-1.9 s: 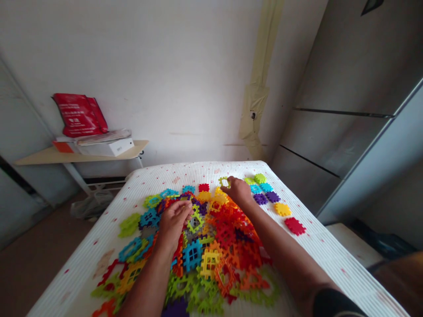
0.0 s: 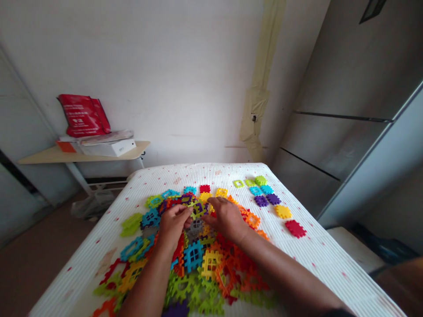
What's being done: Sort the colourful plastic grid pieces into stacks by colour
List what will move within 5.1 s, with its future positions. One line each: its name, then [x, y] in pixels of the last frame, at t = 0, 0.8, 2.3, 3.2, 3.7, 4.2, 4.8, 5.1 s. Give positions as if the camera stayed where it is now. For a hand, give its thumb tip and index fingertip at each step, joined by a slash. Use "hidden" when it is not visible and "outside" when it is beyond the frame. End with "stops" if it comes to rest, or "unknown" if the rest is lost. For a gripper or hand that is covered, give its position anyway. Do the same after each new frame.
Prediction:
lime green open-frame grid piece: [200, 210] [219, 190] [193, 213] [194, 207] [195, 203] [199, 210] [196, 205] [197, 204]
left hand: [195, 207]/[192, 212] [196, 205]/[195, 205] [185, 216]/[192, 203] [191, 205]/[189, 203] [191, 207]/[186, 200] stops
right hand: [205, 215]/[209, 204] [219, 197]/[221, 189] [199, 207]/[199, 203] [196, 214]/[192, 210] [202, 208]/[199, 206] [203, 219]/[195, 203] [207, 203]/[206, 195] [202, 211]/[201, 198]

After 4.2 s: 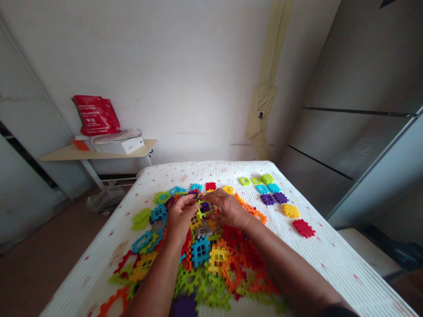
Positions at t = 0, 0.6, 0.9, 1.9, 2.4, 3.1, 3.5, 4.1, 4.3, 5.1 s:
lime green open-frame grid piece: [205, 207] [203, 202] [203, 201] [205, 204] [240, 176] [244, 180] stops
left hand: [200, 203]/[195, 196] [198, 203]/[195, 196] [199, 203]/[194, 195] [202, 205]/[198, 202] [199, 201]/[195, 198] [199, 203]/[196, 199] [191, 201]/[187, 197] [180, 203]/[172, 195] [180, 203]/[172, 195] [205, 208]/[202, 204]
right hand: [209, 215]/[201, 200] [213, 200]/[212, 192] [209, 208]/[207, 195] [202, 213]/[206, 199] [238, 181]/[242, 176] [244, 184]/[247, 181] [242, 183]/[245, 178] [193, 203]/[194, 191] [190, 203]/[193, 194] [212, 199]/[209, 207]

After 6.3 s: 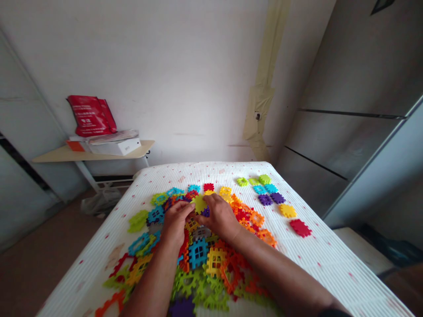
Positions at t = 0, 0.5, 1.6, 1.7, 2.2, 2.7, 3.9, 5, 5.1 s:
solid lime green grid piece: [199, 203] [239, 172] [264, 178] [264, 178] [264, 178] [264, 178] [264, 178] [264, 178] hidden
solid lime green grid piece: hidden hidden hidden hidden hidden [184, 192] [204, 204] [227, 183] [247, 173]
left hand: [195, 204]/[192, 208] [194, 200]/[192, 201] [182, 199]/[179, 199] [171, 199]/[166, 198] [157, 204]/[147, 202] [171, 198]/[171, 199] [201, 205]/[199, 199] [198, 202]/[195, 201] [198, 202]/[194, 201]
right hand: [197, 216]/[202, 201] [238, 178]/[242, 172] [261, 177]/[266, 173] [256, 175]/[259, 169] [187, 194]/[181, 190] [196, 191]/[192, 191] [205, 215]/[206, 196] [229, 191]/[231, 182] [246, 180]/[249, 175]

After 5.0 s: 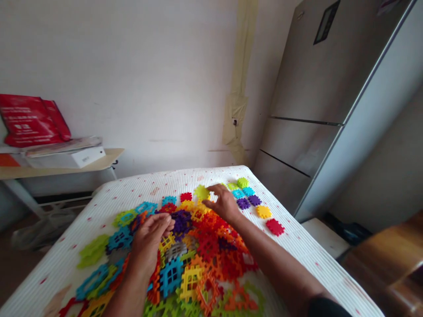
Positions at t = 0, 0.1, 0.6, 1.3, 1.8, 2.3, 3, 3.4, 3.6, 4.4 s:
solid lime green grid piece: [202, 193] [223, 179] [243, 181] stops
solid lime green grid piece: [124, 218] [124, 218] [124, 218] [124, 218] [124, 218] [116, 219] [159, 197] [181, 214] [184, 220] [182, 222]
left hand: [170, 217]/[168, 216] [170, 218]/[166, 216] [170, 219]/[166, 217] [169, 218]/[167, 217] [89, 225]/[81, 222] [20, 241]/[1, 239] [80, 225]/[65, 226] [157, 218]/[159, 214] [179, 220]/[183, 223] [180, 220]/[180, 221]
right hand: [206, 200]/[208, 191] [224, 187]/[227, 181] [244, 182]/[247, 180] [243, 183]/[247, 180] [184, 191]/[181, 186] [112, 230]/[115, 213] [158, 208]/[153, 200] [185, 227]/[183, 204] [189, 235]/[187, 208] [188, 219]/[192, 215]

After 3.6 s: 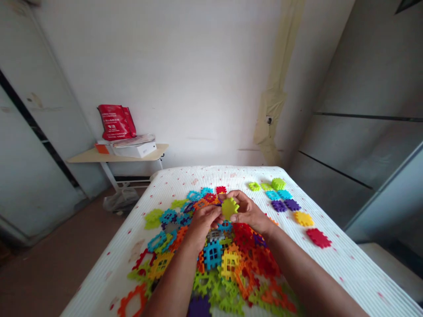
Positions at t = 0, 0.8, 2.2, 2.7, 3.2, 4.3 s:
solid lime green grid piece: [229, 208] [225, 210] [280, 177] [279, 181] stops
left hand: [221, 208]/[223, 212] [221, 208]/[220, 210] [213, 203]/[209, 202] [212, 204]/[208, 202] [212, 204]/[208, 202] [217, 208]/[215, 206]
right hand: [233, 222]/[229, 199] [229, 208]/[231, 206] [278, 180]/[282, 179] [278, 182]/[283, 180] [278, 183]/[283, 181] [228, 214]/[227, 210]

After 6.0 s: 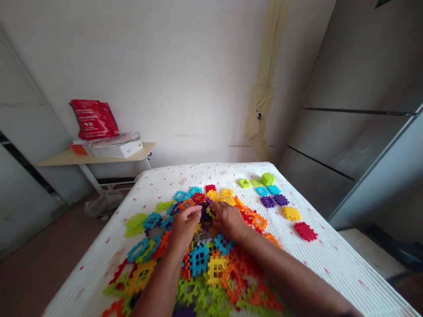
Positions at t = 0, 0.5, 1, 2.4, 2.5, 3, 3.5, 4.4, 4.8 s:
lime green open-frame grid piece: [211, 211] [206, 210] [204, 209] [243, 180] [243, 181] [244, 182] [238, 186] stops
left hand: [203, 212]/[203, 207] [201, 209]/[200, 205] [199, 208]/[198, 204] [198, 206]/[193, 203] [198, 207]/[193, 203] [198, 206]/[192, 203] [202, 209]/[202, 208] outside unknown
right hand: [215, 220]/[211, 211] [212, 212]/[213, 217] [213, 214]/[210, 217] [245, 183]/[249, 181] [245, 183]/[249, 181] [245, 185]/[248, 182] [238, 186]/[239, 182] outside outside

